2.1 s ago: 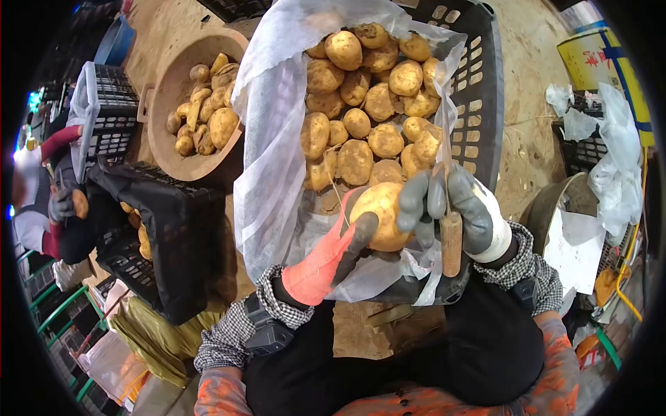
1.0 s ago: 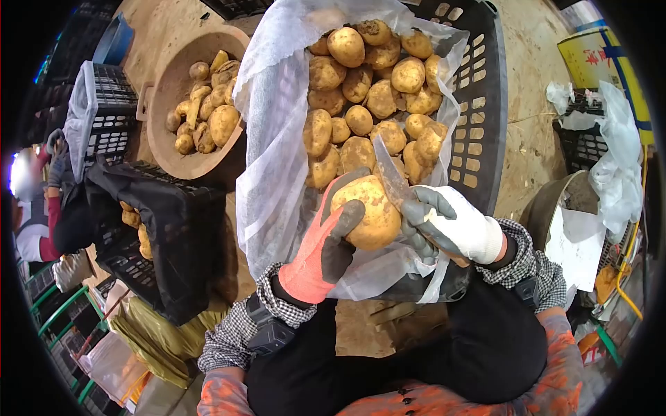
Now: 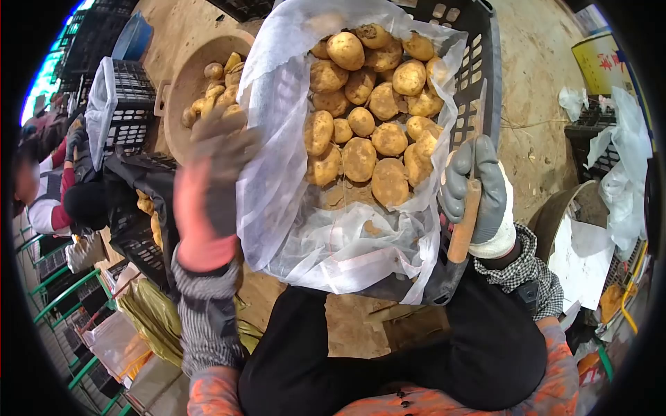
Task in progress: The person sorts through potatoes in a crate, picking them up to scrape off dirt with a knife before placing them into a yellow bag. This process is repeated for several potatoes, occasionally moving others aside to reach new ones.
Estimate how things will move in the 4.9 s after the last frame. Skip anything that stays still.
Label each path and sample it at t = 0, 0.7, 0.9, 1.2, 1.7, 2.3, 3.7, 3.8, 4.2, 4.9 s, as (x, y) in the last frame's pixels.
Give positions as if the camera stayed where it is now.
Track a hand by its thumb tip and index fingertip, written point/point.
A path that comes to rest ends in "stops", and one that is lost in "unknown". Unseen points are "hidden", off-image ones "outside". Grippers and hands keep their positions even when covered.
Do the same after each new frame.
wooden-handled knife: (475, 173) (475, 176) (456, 187) (421, 183) (391, 193) (390, 201) (404, 191) (397, 200) (410, 185) (392, 195)
small oval potato: (360, 121) (389, 130) (397, 186) (376, 194) (366, 193) (366, 203) (373, 200) (372, 201) (363, 189) (365, 188)
left hand: (235, 161)/(240, 124) (383, 138)/(380, 117) (386, 204)/(386, 170) (383, 228)/(372, 164) (376, 220)/(362, 164) (375, 224)/(366, 170) (377, 233)/(360, 156) (376, 232)/(358, 155) (357, 193)/(361, 160) (354, 192)/(366, 163)
right hand: (489, 144)/(465, 169) (485, 152)/(459, 180) (465, 156)/(444, 185) (428, 183)/(413, 197) (402, 217)/(397, 218) (396, 223)/(397, 218) (407, 211)/(400, 211) (407, 219)/(399, 209) (416, 199)/(399, 205) (408, 224)/(399, 187)

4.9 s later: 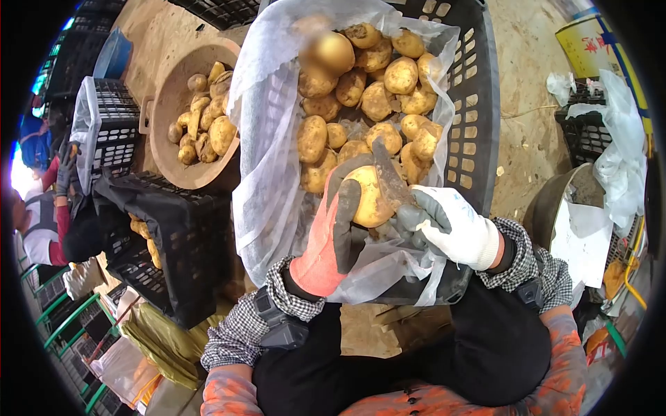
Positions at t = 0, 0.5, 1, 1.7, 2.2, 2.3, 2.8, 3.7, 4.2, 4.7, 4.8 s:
wooden-handled knife: (400, 200) (400, 199) (400, 199) (401, 204) (448, 189) (466, 183) (484, 173) (424, 191) (393, 213) (408, 196) (401, 205)
small oval potato: (370, 196) (371, 195) (365, 191) (371, 195) (356, 205) (286, 209) hidden hidden hidden hidden hidden
round dirt-speckled potato: (384, 137) (384, 137) (384, 137) (384, 137) (384, 137) (384, 137) (384, 137) (380, 193) (370, 219) (377, 209) (371, 207)
left hand: (360, 200)/(370, 169) (361, 194)/(369, 164) (370, 203)/(362, 160) (372, 194)/(370, 164) (353, 212)/(348, 169) (233, 208)/(259, 173) (238, 171)/(242, 127) (374, 203)/(381, 157) (383, 248)/(375, 180) (389, 237)/(371, 172) (383, 223)/(373, 168)
right hand: (418, 228)/(406, 191) (416, 226)/(403, 197) (417, 229)/(405, 194) (415, 224)/(402, 224) (459, 191)/(434, 199) (477, 172)/(449, 186) (498, 145)/(471, 161) (439, 203)/(425, 211) (412, 225)/(406, 227) (412, 214)/(407, 224) (415, 214)/(409, 227)

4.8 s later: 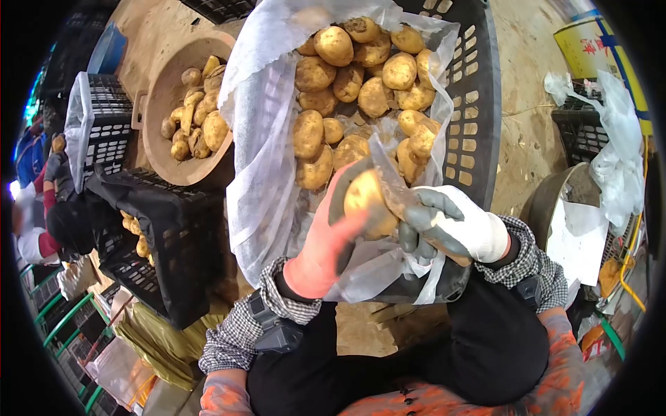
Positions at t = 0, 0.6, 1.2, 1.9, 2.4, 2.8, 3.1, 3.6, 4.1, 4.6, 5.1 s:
wooden-handled knife: (403, 202) (407, 192) (442, 182) (472, 173) (482, 173) (426, 184) (390, 221) (402, 201) (411, 190) (426, 177) (431, 181)
round dirt-speckled potato: (370, 204) (375, 187) (366, 190) hidden hidden hidden hidden hidden hidden hidden hidden
large oblong potato: (351, 150) (351, 150) (351, 150) (351, 150) (371, 158) (381, 197) (374, 194) (371, 197) (374, 197) (374, 196) (373, 191)
left hand: (384, 220)/(373, 164) (391, 230)/(360, 147) (351, 190)/(362, 155) (220, 196)/(220, 150) (371, 173)/(374, 130) (383, 230)/(371, 159) (382, 238)/(362, 162) (386, 238)/(357, 158) (382, 232)/(346, 159) (375, 229)/(353, 156) (363, 199)/(362, 159)
right hand: (417, 211)/(410, 224) (417, 207)/(410, 215) (439, 184)/(423, 200) (487, 145)/(457, 172) (493, 149)/(466, 176) (437, 194)/(421, 200) (414, 231)/(397, 222) (416, 212)/(406, 217) (417, 211)/(403, 206) (429, 190)/(412, 193) (441, 183)/(424, 213)

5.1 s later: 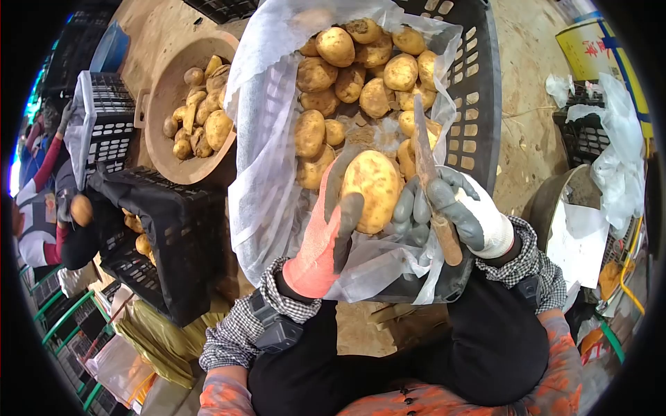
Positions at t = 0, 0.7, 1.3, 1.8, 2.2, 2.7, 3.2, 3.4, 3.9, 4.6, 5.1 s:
wooden-handled knife: (430, 182) (406, 191) (411, 189) (416, 184) (483, 172) (477, 205) (478, 210) (425, 200) (410, 198) (396, 234) (407, 204)
large oblong potato: (373, 191) (369, 202) (376, 197) (359, 191) (131, 248) hidden hidden hidden hidden hidden hidden
mud-caked yellow potato: (431, 137) (431, 137) (431, 137) (431, 137) (431, 137) (413, 123) (356, 183) (346, 193) (365, 206) (370, 204) (365, 202)
left hand: (363, 199)/(362, 160) (331, 175)/(374, 167) (359, 195)/(365, 156) (371, 205)/(360, 159) (114, 255)/(122, 215) (430, 159)/(430, 119) (369, 223)/(353, 149) (361, 225)/(345, 158) (373, 221)/(372, 163) (371, 249)/(370, 167) (374, 248)/(366, 163)
right hand: (440, 183)/(423, 214) (413, 204)/(404, 212) (415, 205)/(409, 211) (418, 190)/(414, 210) (498, 143)/(473, 168) (503, 142)/(485, 170) (483, 152)/(468, 181) (437, 202)/(421, 204) (412, 205)/(407, 217) (411, 256)/(395, 224) (422, 230)/(411, 206)

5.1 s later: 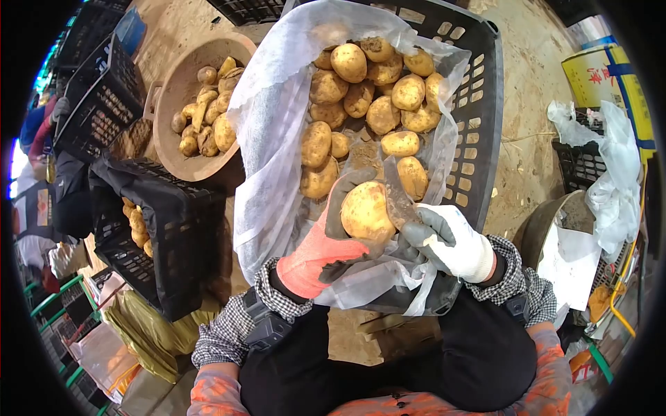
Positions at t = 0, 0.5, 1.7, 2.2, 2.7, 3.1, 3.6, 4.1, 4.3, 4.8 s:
wooden-handled knife: (406, 218) (407, 206) (402, 211) (418, 206) (397, 214) (401, 211) (401, 214) (407, 211) (411, 206) (427, 202)
mud-caked yellow potato: (368, 213) (377, 207) (370, 218) (379, 218) (373, 218) (370, 217) (372, 223) (376, 218) (377, 216) (389, 215)
left hand: (374, 257)/(371, 177) (386, 252)/(368, 170) (378, 249)/(365, 181) (367, 226)/(373, 178) (383, 246)/(375, 182) (376, 242)/(364, 181) (380, 249)/(373, 187) (373, 247)/(358, 173) (375, 243)/(355, 169) (379, 235)/(381, 182)
right hand: (418, 244)/(409, 221) (417, 246)/(399, 231) (406, 231)/(404, 238) (417, 213)/(412, 232) (409, 236)/(397, 227) (415, 238)/(397, 217) (410, 244)/(398, 222) (415, 227)/(407, 227) (413, 225)/(410, 238) (423, 208)/(418, 225)

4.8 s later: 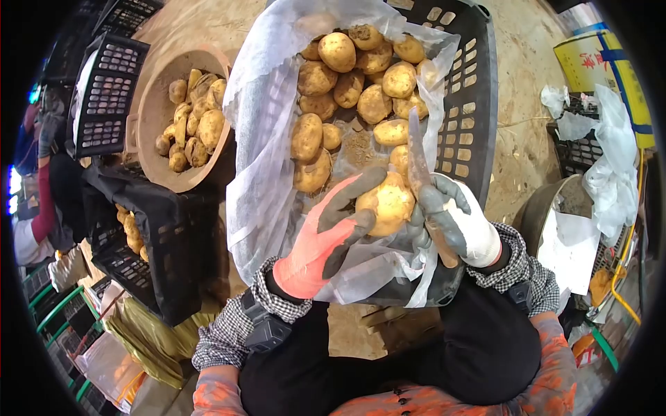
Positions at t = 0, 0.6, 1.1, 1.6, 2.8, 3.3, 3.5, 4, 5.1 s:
wooden-handled knife: (425, 190) (407, 198) (397, 203) (441, 198) (449, 200) (444, 204) (444, 201) (445, 205) (454, 186)
mud-caked yellow potato: (385, 205) (371, 209) (365, 207) (353, 203) hidden hidden hidden hidden hidden
yellow woven bag: (153, 337) (153, 337) (153, 337) (153, 337) (161, 332) (163, 329) stops
left hand: (375, 227)/(376, 172) (382, 239)/(368, 177) (375, 237)/(359, 172) (352, 239)/(342, 180) (135, 329)/(122, 326) (130, 346)/(130, 348) (146, 334)/(134, 333) (146, 345)/(140, 348) (133, 333)/(122, 334)
right hand: (421, 196)/(415, 215) (415, 215)/(398, 197) (410, 235)/(401, 211) (452, 168)/(439, 187) (452, 174)/(438, 191) (443, 179)/(437, 193) (446, 180)/(437, 200) (448, 175)/(437, 203) (463, 158)/(444, 186)

